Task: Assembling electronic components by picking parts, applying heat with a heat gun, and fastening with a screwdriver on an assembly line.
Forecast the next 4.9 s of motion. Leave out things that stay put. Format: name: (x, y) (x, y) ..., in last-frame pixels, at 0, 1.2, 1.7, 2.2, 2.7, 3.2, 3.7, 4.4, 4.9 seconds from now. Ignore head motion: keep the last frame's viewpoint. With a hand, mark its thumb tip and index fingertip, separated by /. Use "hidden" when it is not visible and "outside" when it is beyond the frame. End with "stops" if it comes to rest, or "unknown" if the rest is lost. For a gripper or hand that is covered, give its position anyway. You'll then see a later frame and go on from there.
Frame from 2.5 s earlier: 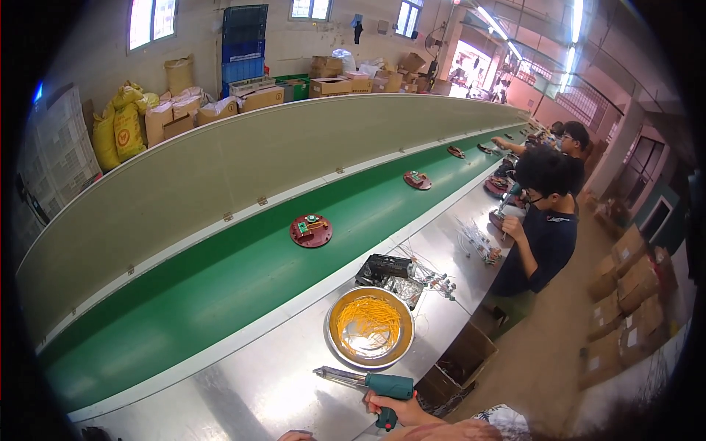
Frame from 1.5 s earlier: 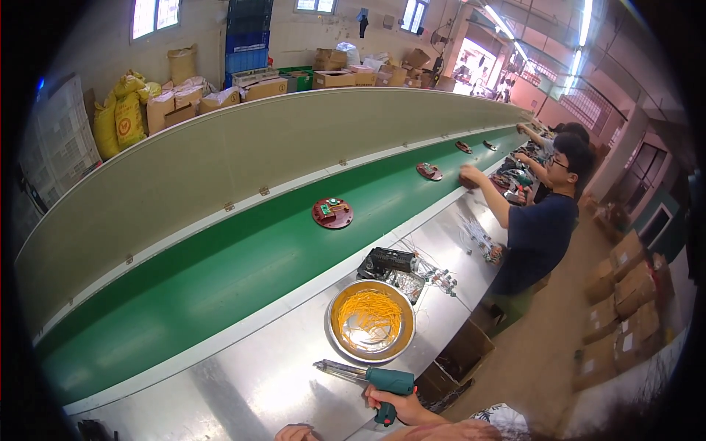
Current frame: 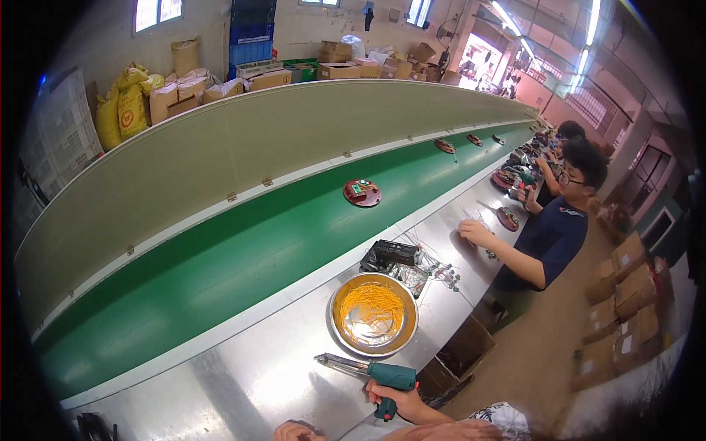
teal soldering gun: (383, 375) (387, 373) (387, 372) (387, 373) (386, 374) (385, 378) (368, 365) (362, 377) (364, 379)
left hand: (316, 425)/(305, 425) (304, 426)/(299, 430) (307, 436)/(304, 436) (302, 440)/(298, 440) (302, 439)/outside (307, 437)/(303, 436) (341, 405)/(345, 398) (347, 414)/(353, 407) (348, 417)/(350, 407)
right hand: (378, 386)/(372, 386) (378, 387)/(374, 388) (378, 387)/(374, 387) (379, 388)/(374, 387) (379, 388)/(374, 387) (378, 393)/(373, 392) (361, 397)/(358, 381) (354, 409)/(354, 396) (357, 414)/(355, 400)

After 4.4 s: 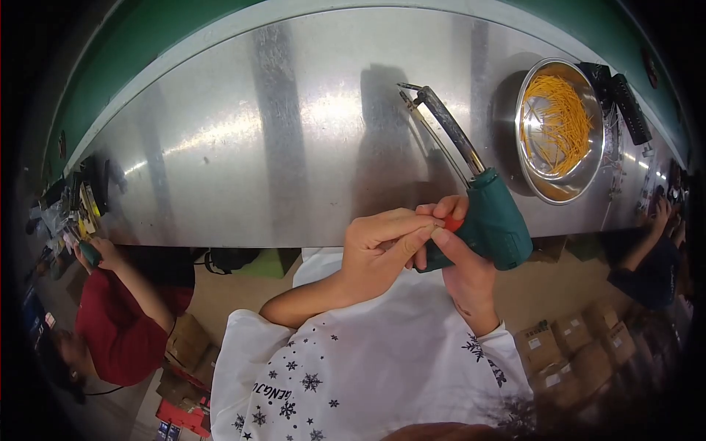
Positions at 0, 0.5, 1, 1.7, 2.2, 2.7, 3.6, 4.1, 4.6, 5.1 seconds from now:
left hand: (424, 231)/(439, 226) (422, 238)/(436, 226) (423, 238)/(434, 225) (421, 233)/(430, 221) (419, 227)/(431, 216) (419, 229)/(432, 224) (363, 166)/(363, 147) (416, 231)/(433, 226) (418, 238)/(432, 223) (417, 240)/(432, 228)
right hand: (439, 233)/(454, 215) (437, 242)/(451, 221) (439, 241)/(454, 224) (439, 237)/(452, 211) (437, 233)/(447, 207) (427, 233)/(445, 200) (451, 232)/(464, 208) (431, 238)/(443, 211) (429, 242)/(442, 222) (431, 248)/(443, 230)

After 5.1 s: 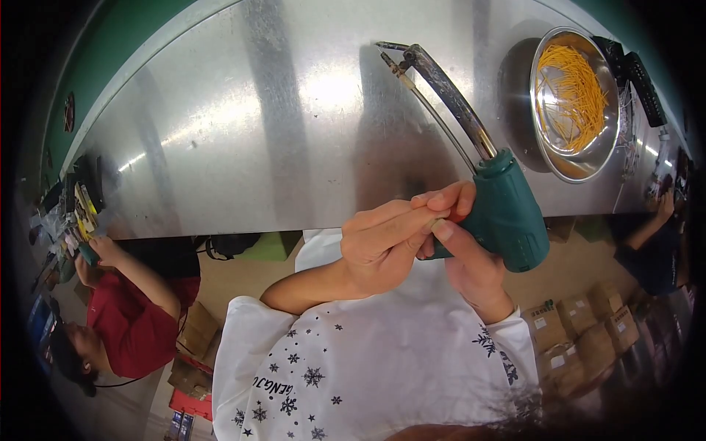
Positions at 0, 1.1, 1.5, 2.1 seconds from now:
teal soldering gun: (500, 184) (489, 171) (492, 175) (497, 182)
left hand: (425, 219)/(442, 205) (422, 223)/(437, 223) (424, 231)/(440, 227) (427, 235)/(441, 231)

